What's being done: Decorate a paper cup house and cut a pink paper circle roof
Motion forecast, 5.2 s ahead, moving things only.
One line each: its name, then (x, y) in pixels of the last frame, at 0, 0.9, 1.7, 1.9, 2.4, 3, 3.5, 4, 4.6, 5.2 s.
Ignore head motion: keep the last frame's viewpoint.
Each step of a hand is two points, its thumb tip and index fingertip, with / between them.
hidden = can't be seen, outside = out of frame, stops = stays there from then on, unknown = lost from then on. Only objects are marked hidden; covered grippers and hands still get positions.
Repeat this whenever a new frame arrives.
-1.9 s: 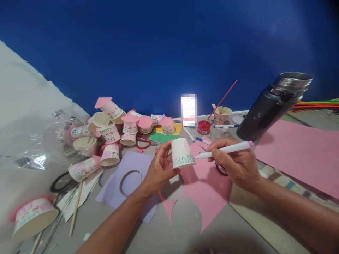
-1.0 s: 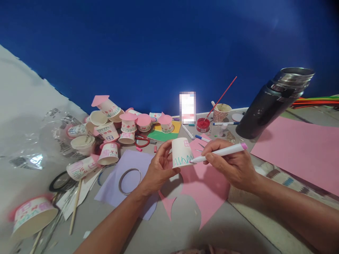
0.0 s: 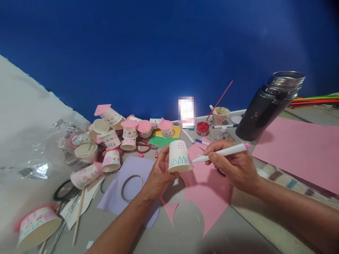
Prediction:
white paper cup with drawn windows and grass: (180, 156) (170, 155) (176, 153) (183, 156) (191, 170) stops
white marker with pink end: (221, 153) (228, 147) (211, 148) (214, 146) (223, 137) (214, 126) (216, 141) (207, 153) (213, 155) (221, 137)
small pink marker cap: (156, 154) (156, 154) (156, 154) (156, 154) (156, 154) (153, 157) (157, 153) (176, 156) (188, 159) (200, 135)
left hand: (182, 173)/(173, 145) (168, 169)/(175, 151) (174, 165)/(165, 144) (176, 167)/(182, 155) (155, 175)/(152, 155) (152, 159)/(150, 165) (162, 151)/(161, 151) (176, 152)/(176, 160) (190, 159)/(186, 165) (181, 171)/(178, 160)
right hand: (207, 153)/(205, 160) (210, 147)/(206, 148) (200, 147)/(197, 141) (200, 146)/(199, 141) (211, 134)/(204, 136) (211, 122)/(205, 126) (216, 141)/(214, 142) (210, 160)/(206, 157) (213, 163)/(206, 161) (221, 137)/(214, 138)

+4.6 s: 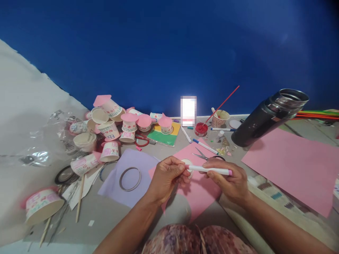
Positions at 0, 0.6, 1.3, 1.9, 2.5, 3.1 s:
white paper cup with drawn windows and grass: (186, 167) (186, 167) (182, 156) (191, 167) (188, 168) (188, 166)
white marker with pink end: (210, 170) (217, 146) (206, 152) (203, 145) stops
small pink marker cap: (186, 167) (198, 140) (195, 143) (194, 140) stops
left hand: (188, 166)/(183, 168) (177, 172)/(175, 161) (182, 168)/(176, 145) (187, 188)/(184, 153) (182, 181)/(187, 154) (186, 188)/(182, 152)
right hand: (207, 170)/(202, 168) (218, 145)/(211, 143) (206, 156)/(203, 145) (195, 180)/(195, 155) (192, 182)/(191, 156) (196, 186)/(195, 153)

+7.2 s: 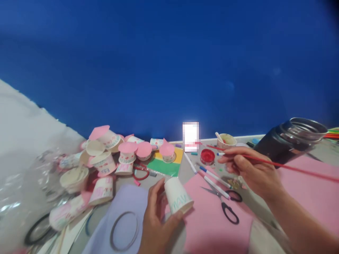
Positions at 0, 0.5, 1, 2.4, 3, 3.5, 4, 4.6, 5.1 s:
white paper cup with drawn windows and grass: (178, 197) (199, 212) (198, 206) (182, 185) (182, 189) (182, 190) (182, 190) (183, 191) (184, 193)
long red paintbrush: (265, 162) (234, 213) (232, 208) (260, 182) (257, 190) (258, 190) (260, 190) (263, 190) (263, 192)
left hand: (179, 208)/(164, 181) outside/(174, 181) (197, 229)/(186, 180) (179, 203)/(170, 170) (179, 210)/(173, 174) (180, 211)/(173, 175) (180, 212)/(174, 175) stops
right hand: (232, 158)/(223, 153) (215, 249)/(196, 183) (211, 242)/(197, 172) (239, 178)/(231, 176) (229, 187)/(225, 192) (227, 187)/(223, 192) (229, 187)/(225, 193) (229, 188)/(226, 193) (230, 190)/(226, 195)

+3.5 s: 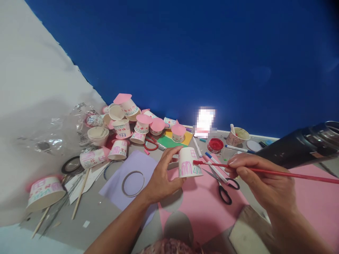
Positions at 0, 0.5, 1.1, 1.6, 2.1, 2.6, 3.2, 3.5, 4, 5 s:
long red paintbrush: (268, 171) (270, 171) (273, 172) (273, 173) (276, 172) (277, 172) (276, 174) (276, 170) (281, 176) (288, 176)
left hand: (183, 177)/(184, 148) (184, 178)/(184, 148) (185, 179)/(184, 149) (185, 179)/(185, 149) (185, 180)/(185, 149) (186, 180)/(185, 149) (186, 182)/(188, 151) (186, 179)/(184, 149) (189, 177)/(183, 149) (193, 181)/(186, 150)
right hand: (235, 166)/(231, 168) (237, 165)/(233, 169) (238, 166)/(234, 169) (238, 167)/(233, 170) (241, 166)/(237, 169) (242, 167)/(237, 170) (238, 169)/(235, 171) (248, 165)/(244, 168) (246, 169)/(244, 171) (246, 169)/(243, 172)

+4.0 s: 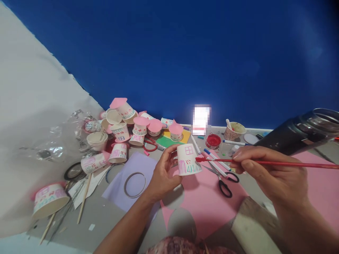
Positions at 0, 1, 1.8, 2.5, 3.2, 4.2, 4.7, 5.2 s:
white paper cup with drawn windows and grass: (188, 159) (189, 161) (190, 162) (190, 161) (190, 162) (192, 164) (193, 165) (191, 163)
long red paintbrush: (269, 163) (275, 163) (277, 163) (279, 164) (280, 165) (280, 165) (286, 167) (283, 167)
left hand: (186, 174)/(179, 147) (190, 176)/(182, 148) (191, 178)/(183, 149) stops
right hand: (238, 160)/(235, 162) (238, 160)/(234, 163) (240, 160)/(236, 164) (240, 161)/(237, 165) (243, 163)/(242, 165) (241, 164)/(240, 167) (245, 164)/(243, 167) (242, 164)/(241, 170)

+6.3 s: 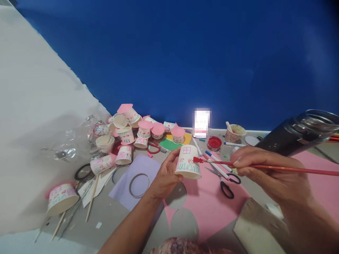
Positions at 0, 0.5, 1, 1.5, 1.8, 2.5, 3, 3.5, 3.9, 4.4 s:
white paper cup with drawn windows and grass: (189, 162) (189, 163) (190, 163) (189, 162) (193, 165) (192, 162) (185, 164) (184, 157) (191, 151) (192, 154)
long red paintbrush: (268, 167) (265, 165) (267, 166) (262, 163) (223, 181) (240, 161) (251, 155) (255, 154) (258, 151) (259, 156)
left hand: (186, 179)/(184, 148) (186, 179)/(184, 148) (187, 180)/(185, 149) (189, 181)/(185, 147) (196, 189)/(191, 152) (186, 177)/(188, 147) (181, 178)/(184, 152) (177, 168)/(180, 143) (184, 165)/(193, 141) (185, 167)/(195, 141)
right hand: (236, 169)/(236, 169) (236, 167)/(236, 167) (235, 167)/(235, 168) (231, 156)/(227, 146) (205, 188)/(202, 149) (223, 161)/(213, 146) (231, 152)/(225, 153) (232, 151)/(228, 152) (243, 148)/(239, 149) (234, 154)/(230, 155)

